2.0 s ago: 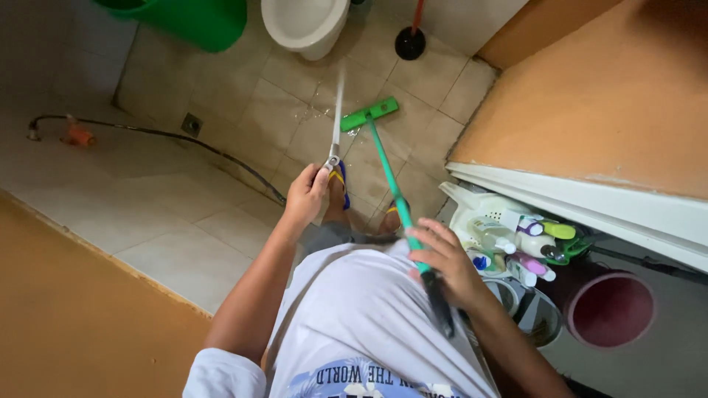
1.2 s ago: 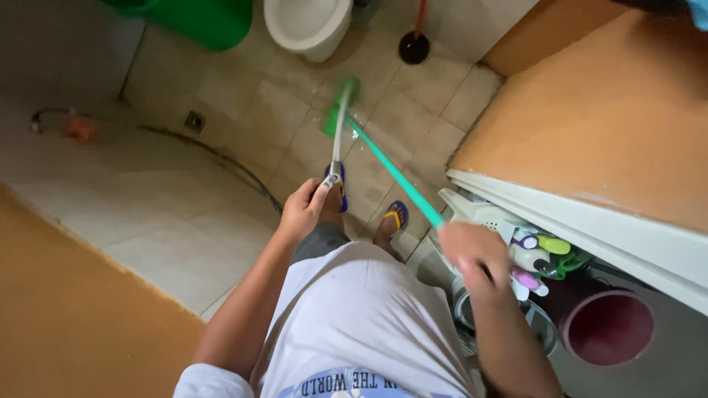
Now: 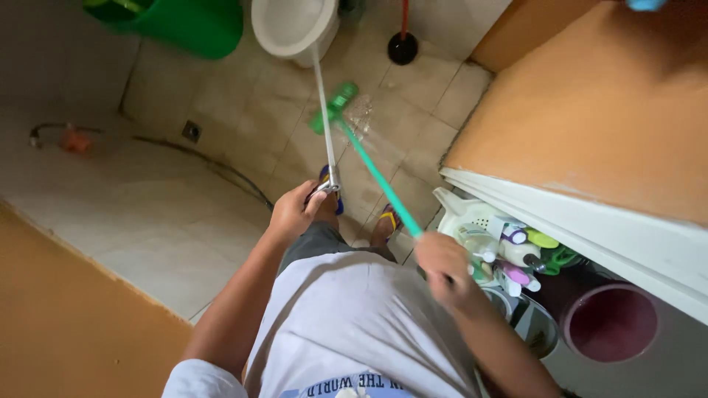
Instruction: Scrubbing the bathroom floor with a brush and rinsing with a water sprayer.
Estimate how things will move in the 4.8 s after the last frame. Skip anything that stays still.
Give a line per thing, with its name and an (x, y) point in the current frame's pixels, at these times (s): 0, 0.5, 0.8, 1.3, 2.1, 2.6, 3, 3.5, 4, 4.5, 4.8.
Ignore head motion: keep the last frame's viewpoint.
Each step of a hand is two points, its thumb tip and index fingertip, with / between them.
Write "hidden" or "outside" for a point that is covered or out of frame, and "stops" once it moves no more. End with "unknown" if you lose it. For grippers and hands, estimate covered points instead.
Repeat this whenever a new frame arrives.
green long-handled floor brush: (378, 177) (396, 165) (413, 178) (401, 170) (217, 167) (192, 160) (172, 178) (186, 177) (254, 143) (254, 112) (226, 94)
chrome water sprayer with black hose: (325, 188) (343, 199) (344, 203) (332, 205) (265, 205) (238, 213) (234, 226) (240, 221) (267, 190) (256, 172) (255, 163)
left hand: (324, 195)/(319, 187) (339, 206)/(335, 198) (340, 211)/(338, 207) (329, 213)/(325, 213) (263, 210)/(266, 209) (235, 217)/(239, 218) (233, 229)/(238, 229) (238, 225)/(243, 225) (263, 196)/(267, 193) (253, 178)/(258, 176) (251, 169)/(257, 167)
right hand: (434, 266)/(427, 265) (454, 232)/(450, 238) (497, 245)/(491, 252) (532, 223)/(522, 238) (287, 189)/(284, 194) (268, 179)/(265, 185) (244, 188)/(245, 193) (257, 201)/(258, 204) (338, 177)/(334, 181) (331, 163)/(325, 167) (298, 149)/(291, 153)

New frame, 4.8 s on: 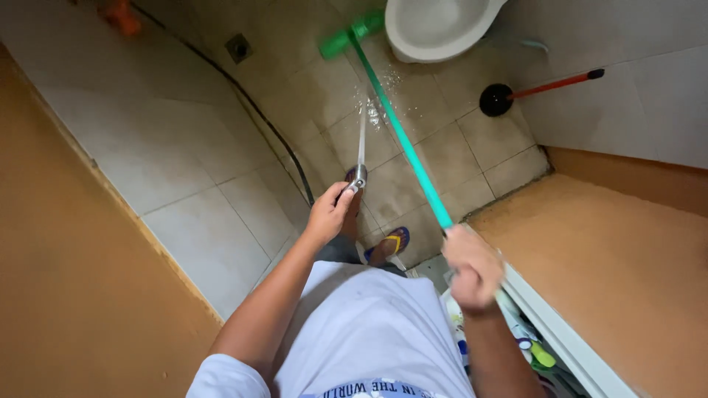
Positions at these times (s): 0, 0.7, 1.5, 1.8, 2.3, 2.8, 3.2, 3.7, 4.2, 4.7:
green long-handled floor brush: (405, 144) (390, 159) (285, 129) (290, 155) (335, 168) (267, 104) (263, 101) (283, 125) (262, 125) (210, 54)
chrome water sprayer with black hose: (355, 186) (342, 174) (331, 139) (348, 170) (397, 182) (326, 116) (330, 122) (349, 146) (329, 148) (267, 70)
left hand: (351, 192)/(352, 187) (339, 179)/(341, 174) (332, 150)/(335, 152) (345, 179)/(345, 186) (397, 194)/(390, 198) (333, 128)/(323, 132) (335, 132)/(328, 141) (352, 154)/(342, 159) (334, 159)/(325, 164) (274, 78)/(270, 81)
right hand: (465, 257)/(454, 256) (471, 253)/(464, 244) (336, 219)/(347, 220) (352, 266)/(366, 262) (410, 289)/(416, 286) (334, 198)/(340, 196) (324, 199)/(329, 199) (353, 229)/(361, 228) (331, 229)/(333, 227) (264, 146)/(269, 141)

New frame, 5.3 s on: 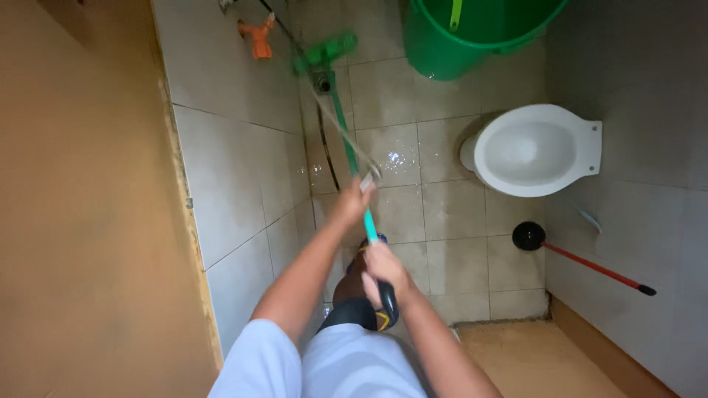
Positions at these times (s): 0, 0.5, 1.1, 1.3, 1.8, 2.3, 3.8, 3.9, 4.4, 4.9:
green long-handled floor brush: (353, 161) (405, 213) (449, 237) (470, 242) (487, 321) outside outside outside outside outside
chrome water sprayer with black hose: (371, 176) (421, 237) (442, 254) (457, 257) (449, 302) (464, 377) outside (502, 385) (524, 393) outside
left hand: (372, 185)/(363, 186) (419, 246)/(411, 238) (437, 263)/(424, 257) (453, 268)/(439, 262) (445, 314)/(439, 300) (460, 387)/(453, 376) outside/(497, 394) (497, 385)/(493, 379) (522, 393)/(518, 387) outside
right hand: (367, 272)/(371, 273) (422, 361)/(428, 360) (444, 381)/(449, 385) (452, 379)/(457, 379) outside outside outside outside outside outside

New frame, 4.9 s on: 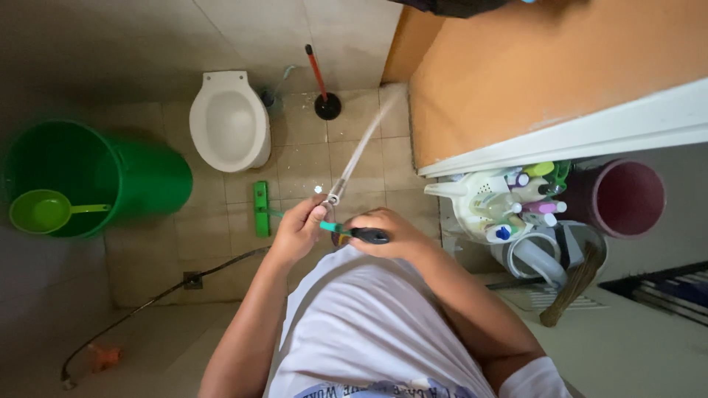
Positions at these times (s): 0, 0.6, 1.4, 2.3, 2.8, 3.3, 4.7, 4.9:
green long-handled floor brush: (323, 224) (375, 210) (432, 198) (440, 192) (430, 125) (408, 149) (437, 148) (421, 152)
chrome water sprayer with black hose: (330, 201) (379, 183) (407, 197) (372, 203) (338, 213) (332, 215) (336, 230) (330, 229)
left hand: (323, 209)/(328, 200) (376, 189)/(374, 183) (406, 202)/(400, 195) (367, 211)/(368, 204) (333, 219)/(335, 212) (325, 220)/(331, 214) (329, 236)/(333, 229) (325, 235)/(330, 229)
right hand: (354, 244)/(347, 232) (408, 233)/(402, 223) (471, 219)/(473, 210) (520, 195)/(516, 207) (496, 145)/(492, 158) (420, 208)/(426, 207) (486, 172)/(486, 175) (452, 186)/(452, 191)

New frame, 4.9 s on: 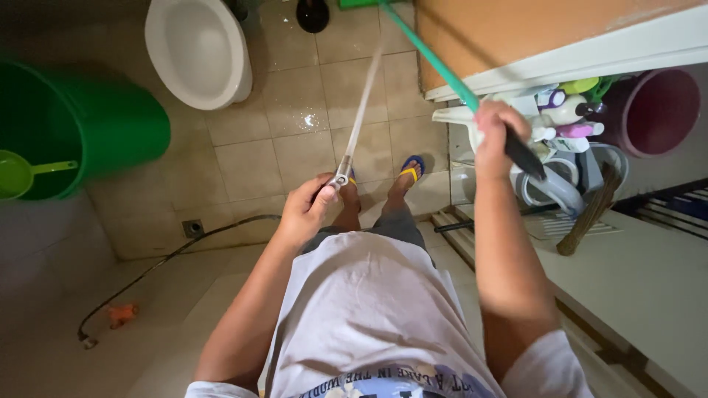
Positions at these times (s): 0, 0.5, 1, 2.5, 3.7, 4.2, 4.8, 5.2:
green long-handled floor brush: (448, 75) (474, 197) (491, 196) (514, 196) (518, 202) (516, 202) (510, 204) (505, 200)
chrome water sprayer with black hose: (338, 179) (341, 163) (363, 113) (395, 67) (414, 40) (415, 37) (408, 44) (398, 73)
left hand: (333, 187)/(337, 179) (336, 171)/(340, 164) (356, 124)/(362, 118) (389, 79)/(387, 74) (408, 55)/(408, 56) (407, 50)/(406, 57) (399, 56)/(396, 75) (388, 81)/(390, 93)
right hand: (486, 119)/(485, 125) (542, 253)/(542, 256) (554, 219)/(553, 222) (554, 215)/(547, 223) (547, 220)/(541, 226) (542, 214)/(537, 224) stops

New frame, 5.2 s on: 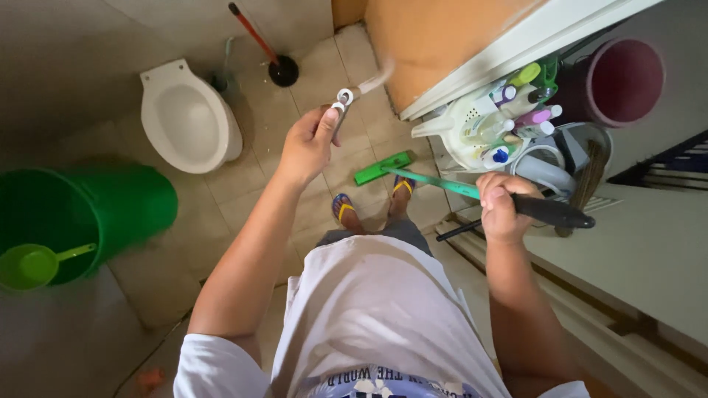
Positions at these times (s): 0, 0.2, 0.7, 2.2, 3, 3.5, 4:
green long-handled floor brush: (462, 189) (458, 187) (455, 185) (454, 188) (451, 183) (449, 179) (435, 170)
chrome water sprayer with black hose: (342, 102) (329, 100) (335, 113) (345, 122) (325, 99) (314, 82) (311, 85)
left hand: (334, 110)/(341, 120) (321, 109)/(333, 118) (326, 122)/(336, 131) (337, 129)/(341, 135) (317, 112)/(321, 116) (308, 94)/(311, 107) (305, 96)/(311, 101)
right hand: (494, 191)/(497, 200) (496, 187)/(500, 192) (491, 181)/(495, 193) (489, 183)/(492, 195) (482, 179)/(485, 187) (481, 175)/(483, 184) (456, 161)/(461, 179)

